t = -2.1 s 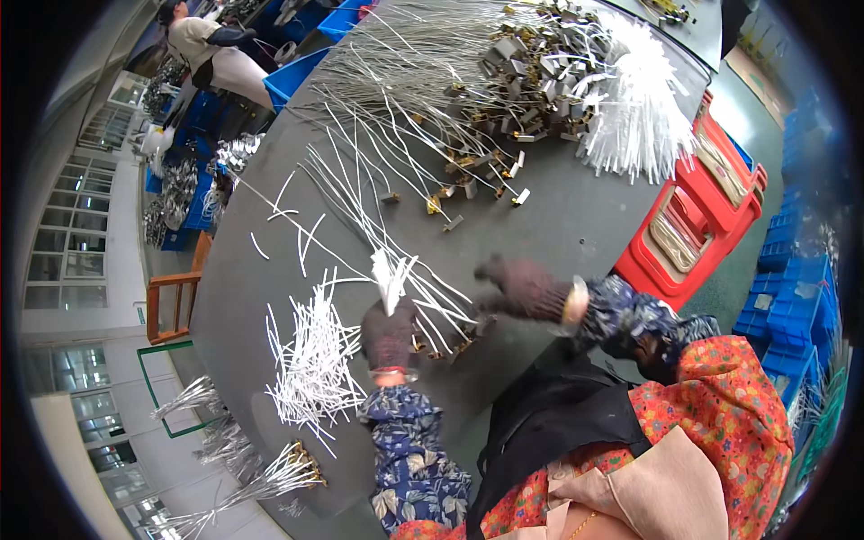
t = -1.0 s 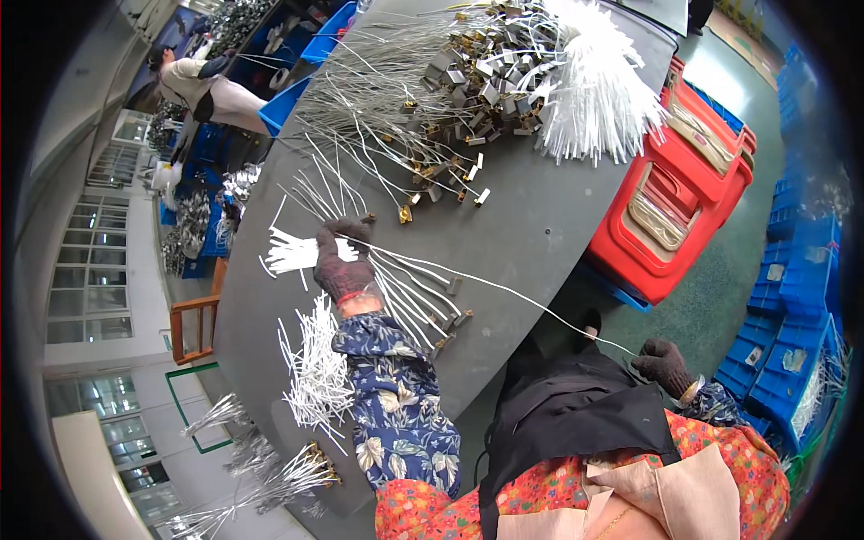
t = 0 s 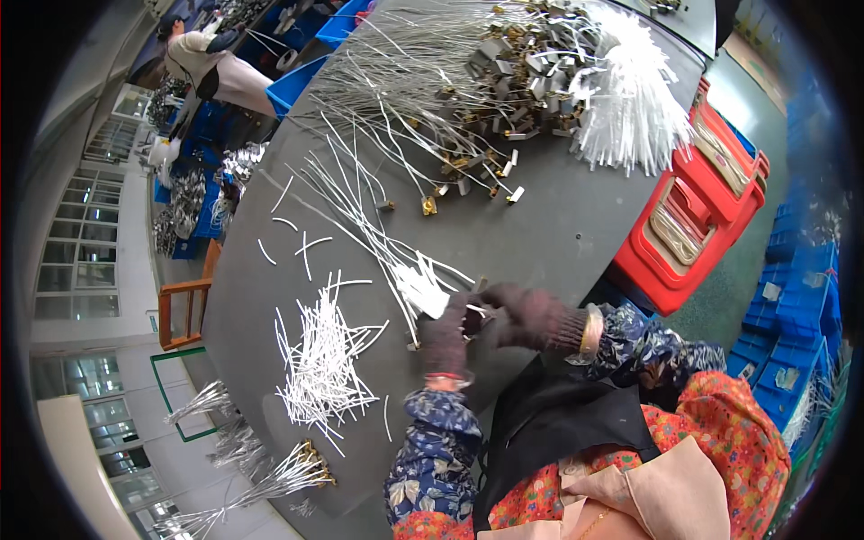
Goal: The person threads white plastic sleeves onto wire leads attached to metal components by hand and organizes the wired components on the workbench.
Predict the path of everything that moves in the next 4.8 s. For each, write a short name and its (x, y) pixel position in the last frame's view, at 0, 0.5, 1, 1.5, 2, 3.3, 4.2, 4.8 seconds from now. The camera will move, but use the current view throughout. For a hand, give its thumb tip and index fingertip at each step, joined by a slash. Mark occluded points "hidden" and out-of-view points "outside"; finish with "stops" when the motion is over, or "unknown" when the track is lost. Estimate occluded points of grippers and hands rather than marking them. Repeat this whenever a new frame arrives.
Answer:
bunch of white plastic sleeves: (421, 289) (340, 295) (400, 251) (294, 252) (346, 292) (357, 240) (359, 268) (487, 292)
wire lead with metal component: hidden (347, 152) (502, 285) (521, 311) (488, 324) hidden hidden hidden
wire lead with metal component: hidden hidden hidden hidden hidden (529, 298) (529, 357) (531, 326)
left hand: (442, 289)/(449, 294) (367, 291)/(383, 293) (421, 236)/(436, 237) (317, 230)/(329, 221) (392, 275)/(413, 274) (388, 217)/(405, 215) (388, 255)/(406, 258) (514, 299)/(526, 303)
right hand: (497, 336)/(499, 303) (387, 215)/(383, 207) (620, 364)/(622, 353) (656, 365)/(657, 364) (622, 351)/(623, 348) (648, 383)/(649, 384) (664, 395)/(664, 396) (650, 383)/(650, 385)

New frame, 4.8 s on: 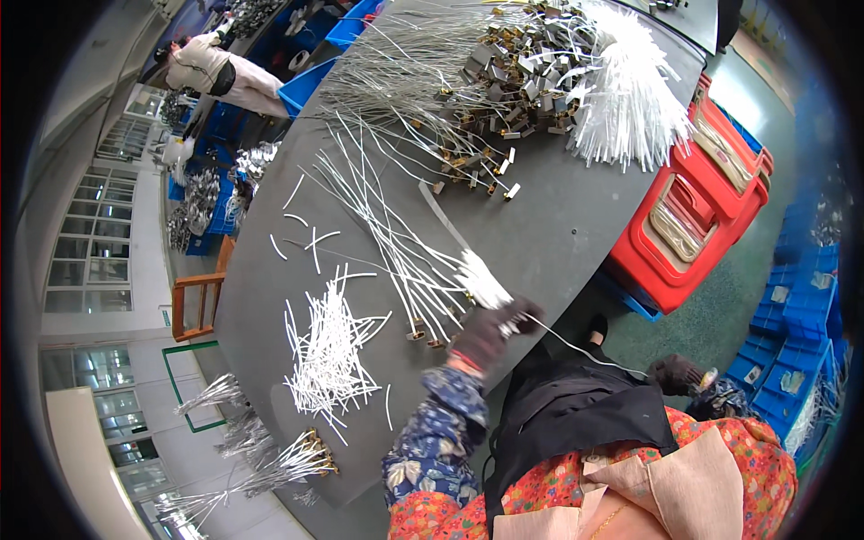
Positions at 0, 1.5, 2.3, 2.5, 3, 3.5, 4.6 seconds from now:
bunch of white plastic sleeves: (483, 283) (398, 253) (326, 239) (345, 238) (331, 269) (447, 262) (422, 241)
wire lead with metal component: hidden (424, 211) (529, 292) (527, 309) (522, 300) (519, 288) hidden
left hand: (509, 291)/(522, 295) (414, 240)/(431, 238) (357, 220)/(369, 213) (378, 232)/(385, 230) (349, 254)/(362, 246) (460, 259)/(472, 258) (438, 230)/(453, 228)
right hand: (649, 381)/(650, 382) (510, 289)/(511, 277) (652, 380)/(654, 380) (651, 385)/(655, 387) (650, 380)/(653, 380) (641, 366)/(644, 365) (554, 316)/(557, 311)

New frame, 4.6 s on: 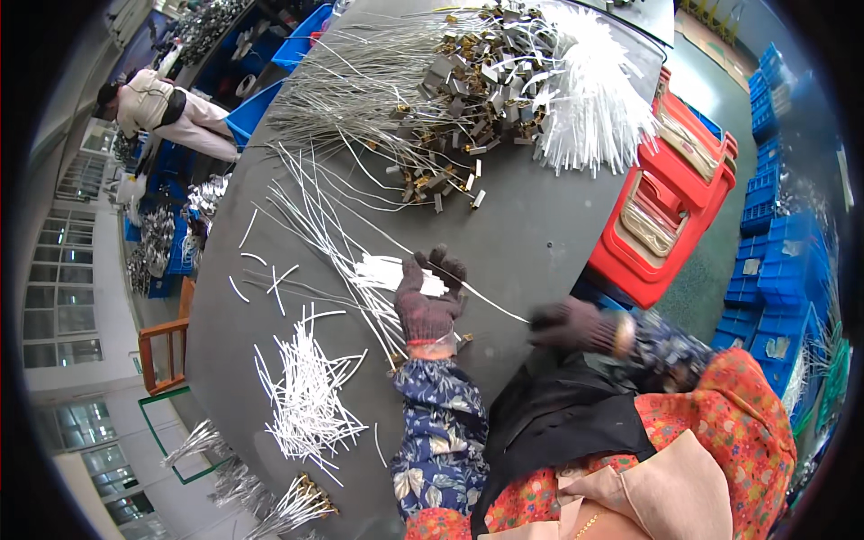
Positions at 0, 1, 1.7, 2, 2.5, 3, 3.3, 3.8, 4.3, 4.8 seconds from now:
bunch of white plastic sleeves: (391, 274) (430, 296) (380, 292) (343, 310) (403, 267) (315, 272) (311, 278) (360, 260) (395, 287) (349, 305)
wire lead with metal component: (419, 256) (507, 312) (384, 284) hidden hidden hidden hidden hidden hidden hidden
wire lead with metal component: hidden hidden hidden (357, 179) (488, 281) (520, 302) (515, 308) (502, 299) (421, 292) hidden
left hand: (407, 261)/(422, 256) (464, 295)/(470, 295) (415, 306)/(418, 310) (375, 307)/(392, 315) (432, 251)/(446, 248) (343, 249)/(357, 244) (340, 255)/(355, 250) (407, 267)/(412, 264) (438, 289)/(440, 291) (375, 311)/(389, 313)
right hand: (538, 334)/(540, 328) (642, 361)/(646, 367) (458, 333)/(446, 295) (437, 218)/(433, 188) (627, 371)/(625, 364) (654, 375)/(651, 364) (649, 373)/(647, 361) (642, 361)/(639, 348) (581, 343)/(578, 316) (414, 217)/(412, 194)

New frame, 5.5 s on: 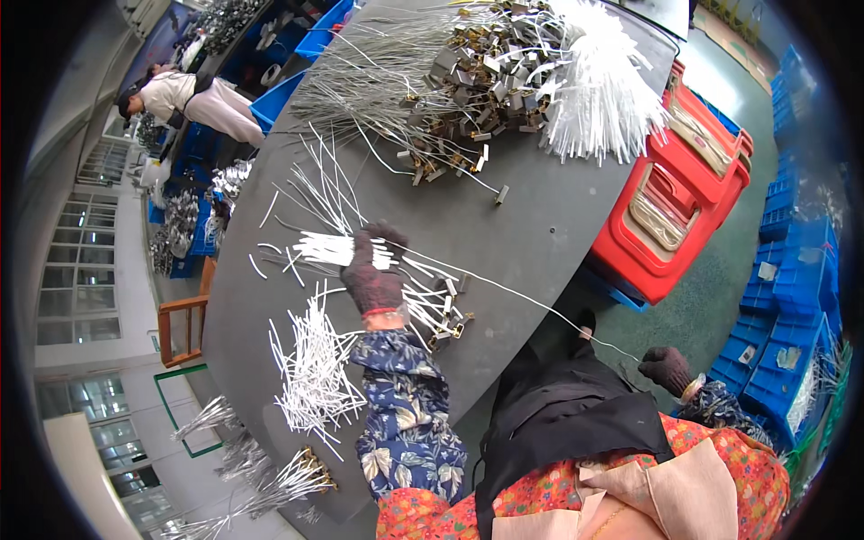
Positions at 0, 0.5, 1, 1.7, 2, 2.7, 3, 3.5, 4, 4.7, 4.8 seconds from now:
bunch of white plastic sleeves: (332, 250) (296, 248) (318, 290) (355, 278) (410, 235) (323, 229) (430, 263) (386, 266) (424, 239) (315, 221) (353, 213)
wire lead with metal component: (510, 289) (508, 290) (436, 303) hidden hidden hidden hidden hidden hidden hidden hidden
wire lead with metal component: hidden hidden hidden (371, 159) (474, 245) (516, 282) (511, 282) hidden hidden hidden hidden
wire lead with metal component: hidden hidden hidden hidden hidden hidden hidden hidden (449, 212) (516, 294) (516, 299)
left hand: (358, 235)/(375, 230) (324, 236)/(336, 229) (348, 273)/(362, 268) (377, 264)/(393, 262) (430, 224)/(442, 221) (367, 216)/(384, 212) (473, 261)/(480, 257) (415, 282)/(418, 289) (441, 224)/(460, 225) (348, 205)/(366, 202) (405, 213)/(422, 217)
right hand: (643, 368)/(646, 369) (642, 363)/(645, 362) (571, 323)/(575, 311) (439, 217)/(441, 207) (607, 346)/(611, 352) (648, 362)/(651, 367) (634, 360)/(638, 364) (471, 277)/(468, 236) (571, 332)/(559, 326) (657, 357)/(658, 361) (653, 357)/(653, 361)

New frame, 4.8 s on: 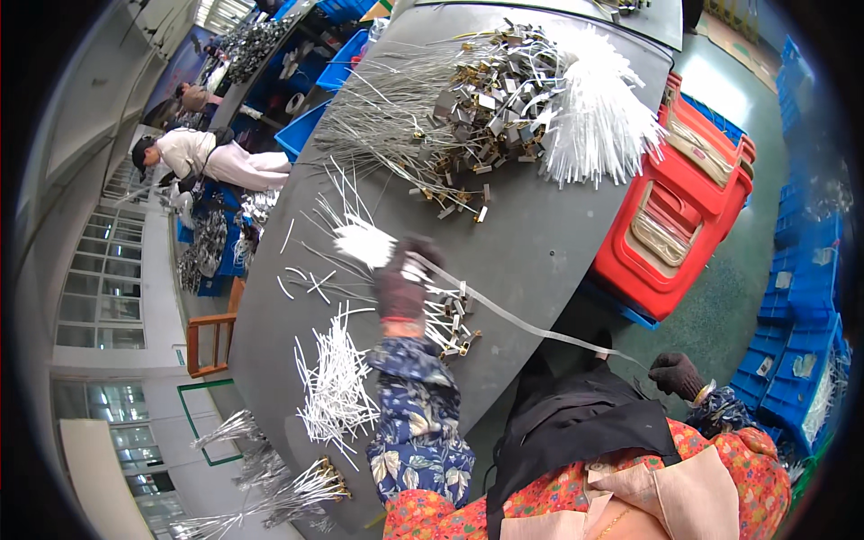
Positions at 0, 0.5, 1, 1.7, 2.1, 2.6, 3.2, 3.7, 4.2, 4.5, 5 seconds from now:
bunch of white plastic sleeves: (367, 243) (399, 280) (396, 271) (359, 230) (292, 263) (286, 288) (285, 316) (290, 335) (309, 316) (285, 315) (497, 301)
wire lead with metal component: (513, 317) (457, 286) hidden hidden hidden hidden hidden hidden hidden hidden hidden
wire lead with metal component: hidden hidden hidden (454, 280) (421, 299) (415, 302) (438, 323) (474, 327) (490, 330) (492, 327) (493, 290)
left hand: (411, 243)/(426, 246) (433, 275)/(446, 277) (417, 281)/(426, 283) (379, 217)/(395, 214) (307, 249)/(325, 246) (304, 274)/(316, 268) (300, 299)/(312, 291) (324, 317)/(328, 314) (324, 296)/(337, 289) (298, 289)/(311, 280) (501, 293)/(503, 285)
right hand: (653, 371)/(654, 375) (561, 317)/(558, 308) (497, 200)/(487, 187) (394, 357)/(402, 364) (329, 235)/(322, 240) (324, 251)/(312, 260) (286, 319)/(287, 331) (533, 332)/(540, 331) (644, 355)/(647, 354) (645, 358)/(646, 357) (636, 352)/(636, 350)

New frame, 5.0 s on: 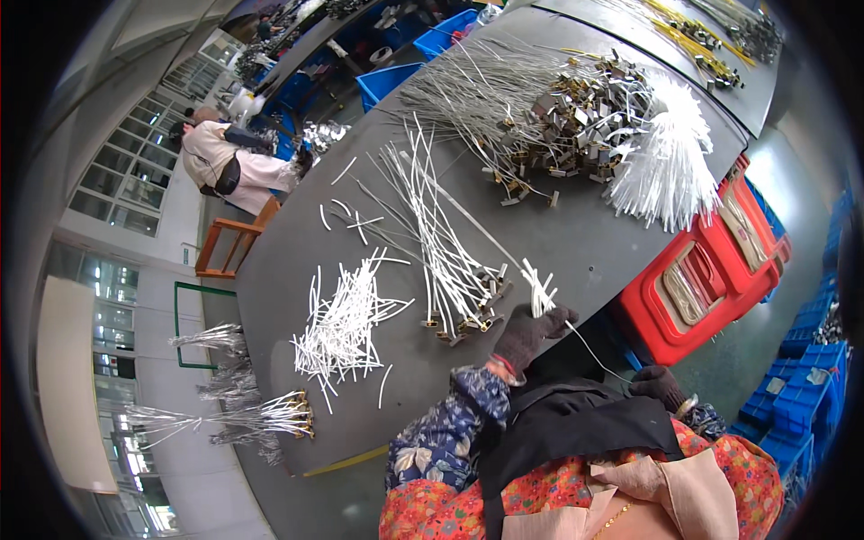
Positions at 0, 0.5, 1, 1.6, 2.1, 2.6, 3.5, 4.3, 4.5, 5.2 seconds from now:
bunch of white plastic sleeves: (539, 292) (445, 259) (489, 249) (408, 198) (414, 247) (449, 243) (416, 247) (435, 197) (408, 184) (493, 263)
bundle of sleeved wire leads: (443, 254) (443, 254) (443, 254) (443, 254) (443, 254) (447, 257) (388, 261) (442, 264) stops
wire lead with metal component: hidden hidden (511, 209) (543, 300) (523, 310) hidden hidden hidden hidden hidden
wire lead with metal component: hidden hidden hidden hidden hidden hidden (498, 161) (564, 306) (559, 300) (531, 286)
left hand: (546, 285)/(548, 280) (471, 271)/(471, 274) (506, 242)/(521, 246) (443, 198)/(458, 203) (461, 249)/(476, 254) (448, 253)/(440, 253) (441, 258)/(447, 268) (465, 188)/(474, 186) (437, 175)/(446, 172) (512, 263)/(524, 267)
right hand: (636, 389)/(636, 388) (515, 288)/(521, 252) (583, 352)/(584, 345) (640, 426)/(644, 422) (626, 389)/(631, 384) (504, 261)/(512, 232) (549, 230)/(549, 230) (650, 429)/(651, 432) (651, 420)/(652, 427) (629, 391)/(629, 399)

